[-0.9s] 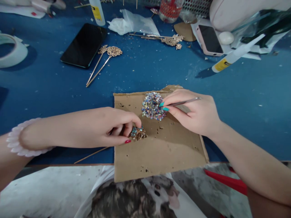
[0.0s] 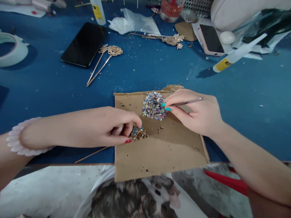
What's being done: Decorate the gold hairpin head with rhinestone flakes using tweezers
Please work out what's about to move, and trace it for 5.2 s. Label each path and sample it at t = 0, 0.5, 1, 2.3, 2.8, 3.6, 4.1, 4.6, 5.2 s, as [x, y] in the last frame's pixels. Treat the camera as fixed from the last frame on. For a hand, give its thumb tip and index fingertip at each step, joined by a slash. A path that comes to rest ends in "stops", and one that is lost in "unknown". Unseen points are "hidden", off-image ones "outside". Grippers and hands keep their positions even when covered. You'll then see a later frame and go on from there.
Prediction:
metal tweezers: [183, 103] [183, 103] [182, 103] [175, 120] [176, 122] [178, 125] [179, 122] stops
left hand: [128, 135]/[136, 133] [127, 136]/[135, 134] [128, 135]/[137, 133] [129, 136]/[138, 133] [117, 140]/[100, 139] [114, 143]/[95, 148] [115, 143]/[96, 148] stops
right hand: [167, 104]/[165, 106] [166, 105]/[164, 107] [166, 105]/[164, 108] [161, 121]/[159, 127] stops

